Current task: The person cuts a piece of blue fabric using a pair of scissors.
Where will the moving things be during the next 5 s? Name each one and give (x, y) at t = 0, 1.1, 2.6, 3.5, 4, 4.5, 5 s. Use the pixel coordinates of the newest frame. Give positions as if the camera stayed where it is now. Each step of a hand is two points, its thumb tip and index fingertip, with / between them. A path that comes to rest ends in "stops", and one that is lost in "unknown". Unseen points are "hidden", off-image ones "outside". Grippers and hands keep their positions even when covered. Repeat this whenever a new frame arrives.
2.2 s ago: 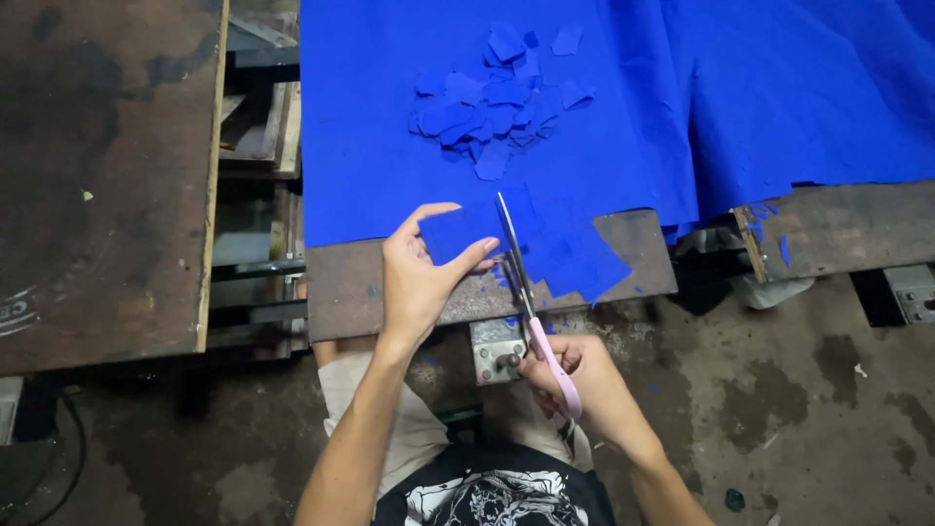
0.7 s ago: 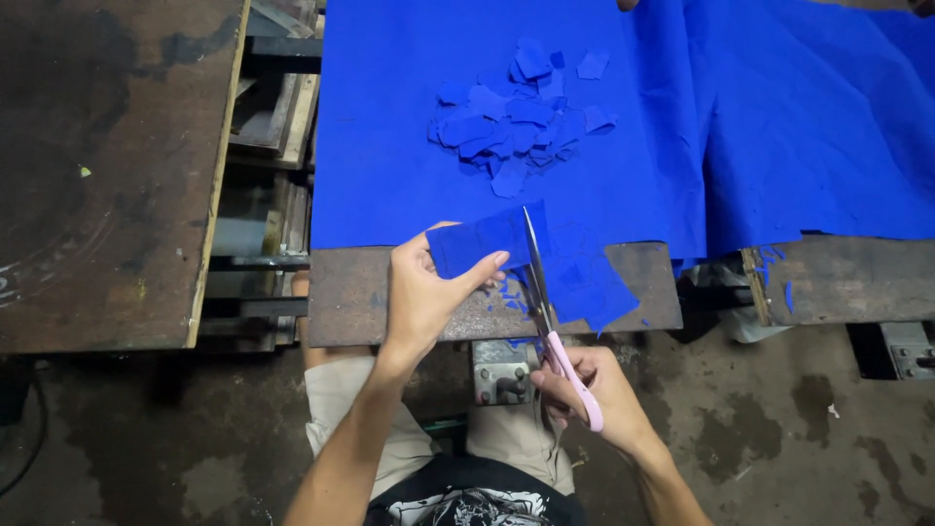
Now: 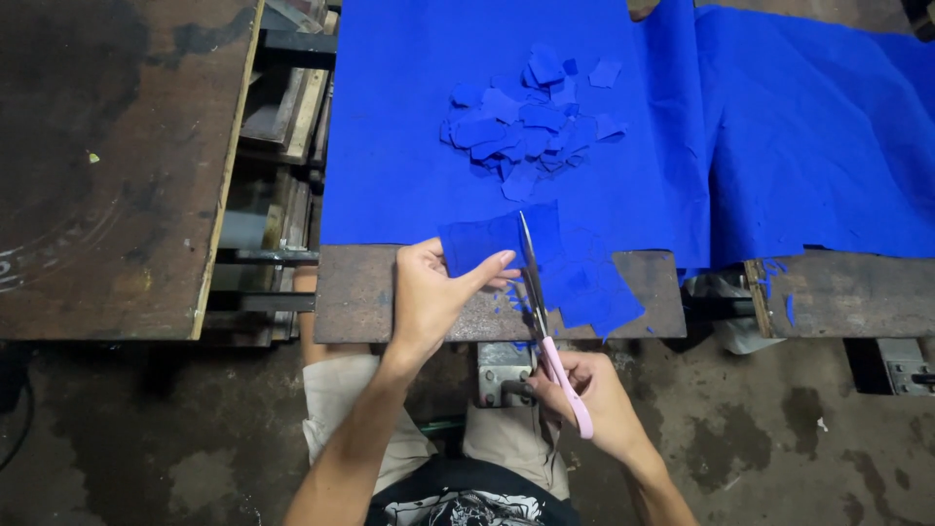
small blue fabric piece: (494, 243) (492, 244) (490, 244) (493, 252) (493, 252) (494, 256) (494, 263)
left hand: (512, 256)/(504, 256) (509, 260)/(503, 251) (511, 265)/(503, 260) (514, 258)/(509, 252) (513, 257)/(507, 253) (513, 251)/(486, 286) (515, 256)/(509, 273)

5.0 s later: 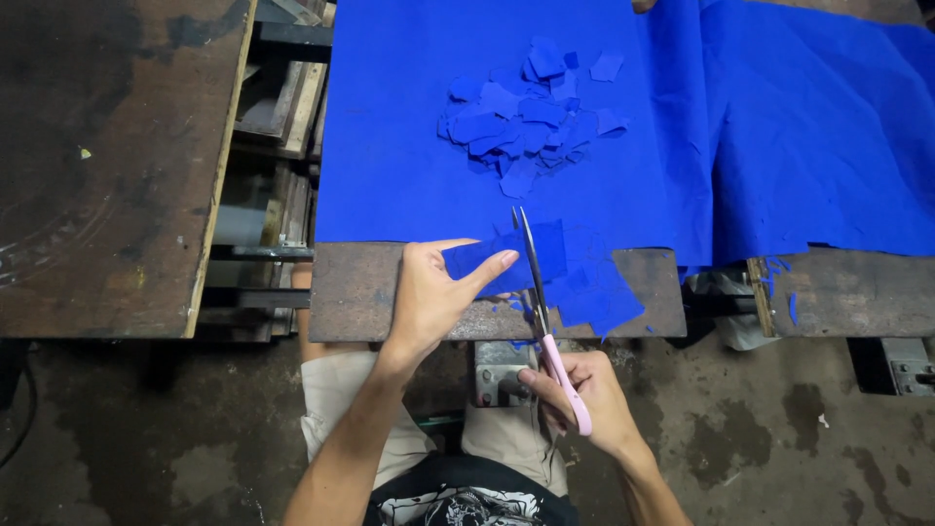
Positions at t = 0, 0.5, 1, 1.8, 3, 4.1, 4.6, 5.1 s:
pink-handled scissors: (545, 327) (544, 328) (544, 327) (545, 326) (546, 322) (647, 314) (648, 322) (636, 320)
small blue fabric piece: (494, 260) (493, 264) (493, 269) (493, 275) (495, 279) (487, 250) (504, 245) (491, 233)
left hand: (515, 253)/(509, 270) (512, 249)/(508, 250) (514, 253)/(511, 247) (517, 259)/(510, 250) (520, 265)/(509, 251) (493, 254)/(481, 207) (540, 246)/(519, 231) (483, 238)/(456, 194)
right hand: (519, 373)/(562, 406) (518, 373)/(563, 405) (518, 371)/(567, 403) (520, 371)/(563, 402) (521, 367)/(568, 399) (606, 361)/(629, 363) (611, 366)/(625, 366) (591, 377)/(630, 393)

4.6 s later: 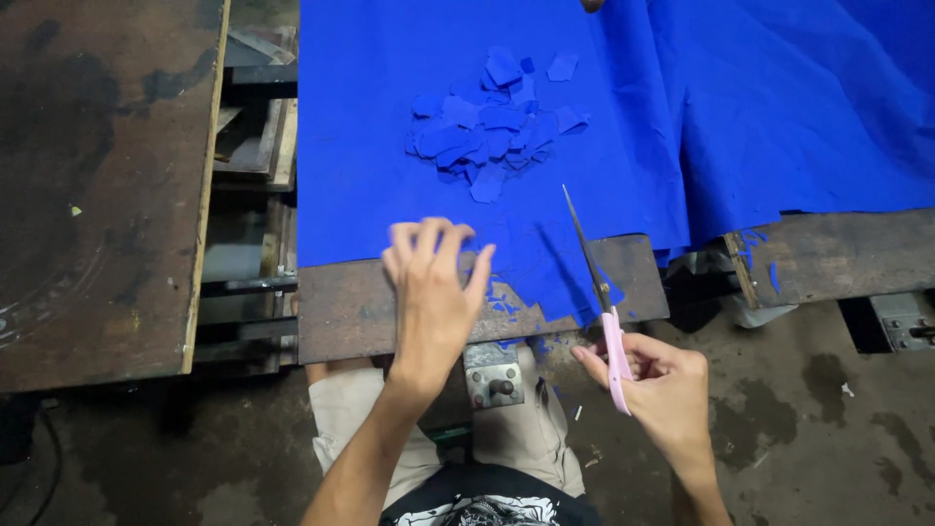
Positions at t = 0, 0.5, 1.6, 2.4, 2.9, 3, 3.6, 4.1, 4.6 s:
pink-handled scissors: (608, 308) (595, 308) (550, 344) (533, 333) stops
small blue fabric piece: (459, 251) (447, 241) (493, 228) (500, 249) (502, 252) (503, 253) (500, 250) (498, 249) (497, 260)
left hand: (493, 248)/(472, 236) (442, 247)/(409, 209) (485, 250)/(466, 234) (493, 271)/(479, 262) (495, 271)/(480, 262) (495, 271)/(480, 262) (493, 270)/(480, 262) (494, 270)/(478, 263) (496, 263)/(454, 300)
right hand: (577, 355)/(591, 354) (557, 368)/(596, 379) (528, 394)/(547, 416) (510, 382)/(541, 398) (509, 379)/(542, 399) (510, 378)/(543, 400) (509, 376)/(545, 401) (506, 375)/(541, 403) (510, 382)/(545, 406)

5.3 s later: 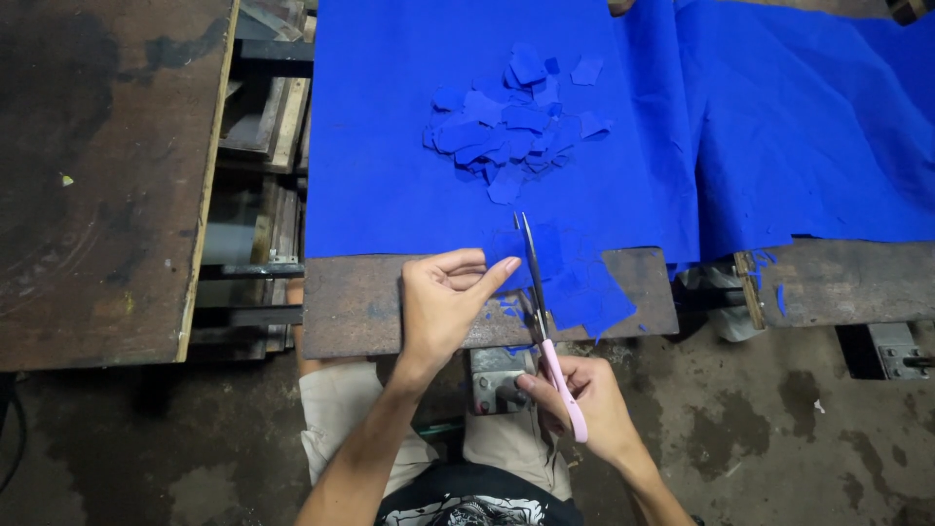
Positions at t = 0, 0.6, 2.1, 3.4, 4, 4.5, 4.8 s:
small blue fabric piece: (520, 254) (518, 254) (519, 268) (513, 276) (512, 280) stops
left hand: (516, 265)/(496, 271) (513, 263)/(493, 261) (515, 265)/(477, 299) (516, 267)/(469, 301) (515, 275)/(498, 280) (516, 267)/(462, 298) (515, 268)/(511, 269)

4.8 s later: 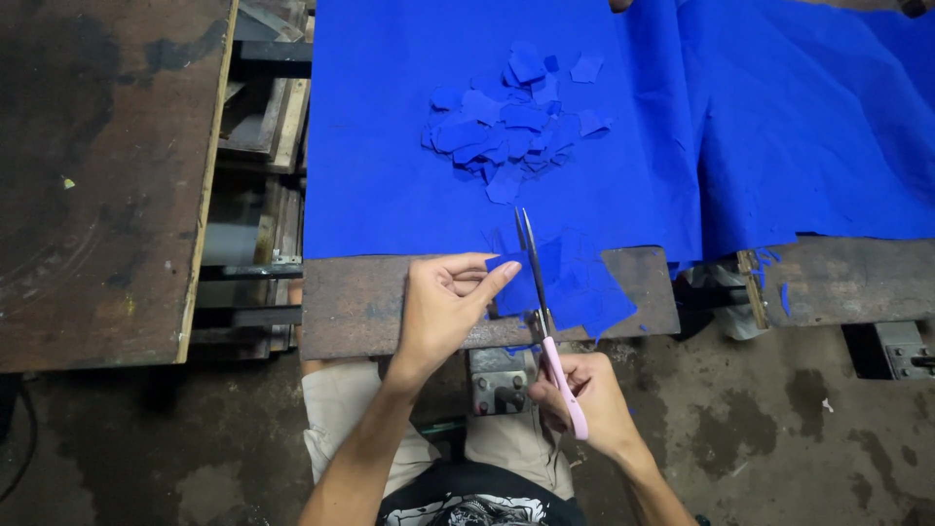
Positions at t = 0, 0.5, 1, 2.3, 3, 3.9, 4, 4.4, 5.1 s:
pink-handled scissors: (546, 330) (545, 328) (545, 327) (566, 329) (550, 335) (544, 335) stops
small blue fabric piece: (513, 283) (513, 284) (512, 284) (483, 245) (493, 258) stops
left hand: (517, 268)/(513, 269) (518, 271)/(514, 267) (516, 270)/(505, 269) (500, 254)/(499, 259) (509, 266)/(507, 255) stops

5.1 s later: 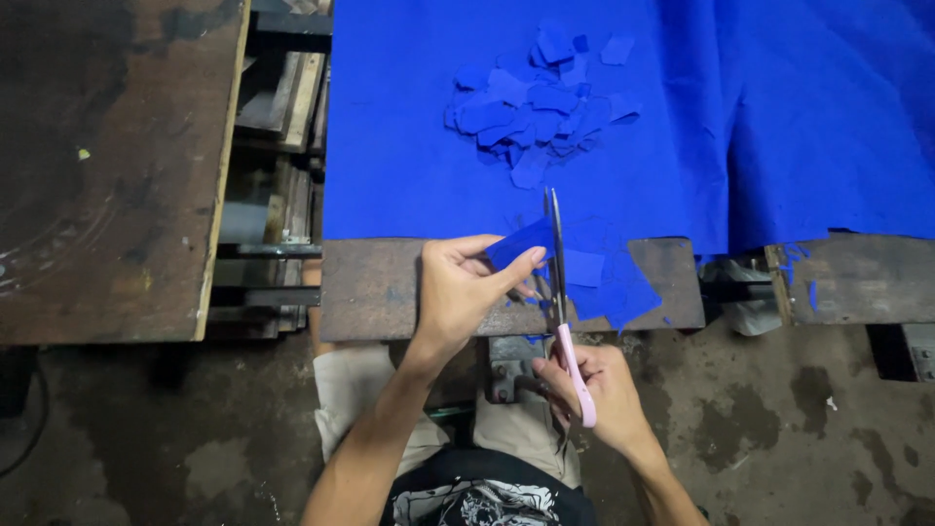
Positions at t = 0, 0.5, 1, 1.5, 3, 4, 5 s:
pink-handled scissors: (562, 316) (561, 320) (567, 321) (568, 325) (568, 332) stops
left hand: (543, 254)/(540, 254) (543, 259)/(540, 254) (547, 259)/(538, 248) (548, 255)/(545, 252) (546, 267)/(542, 270) stops
right hand: (535, 362)/(573, 391) (531, 365)/(560, 400) (540, 370)/(552, 382) (543, 371)/(563, 402) (546, 381)/(576, 401) (548, 384)/(579, 404) (549, 382)/(585, 410)

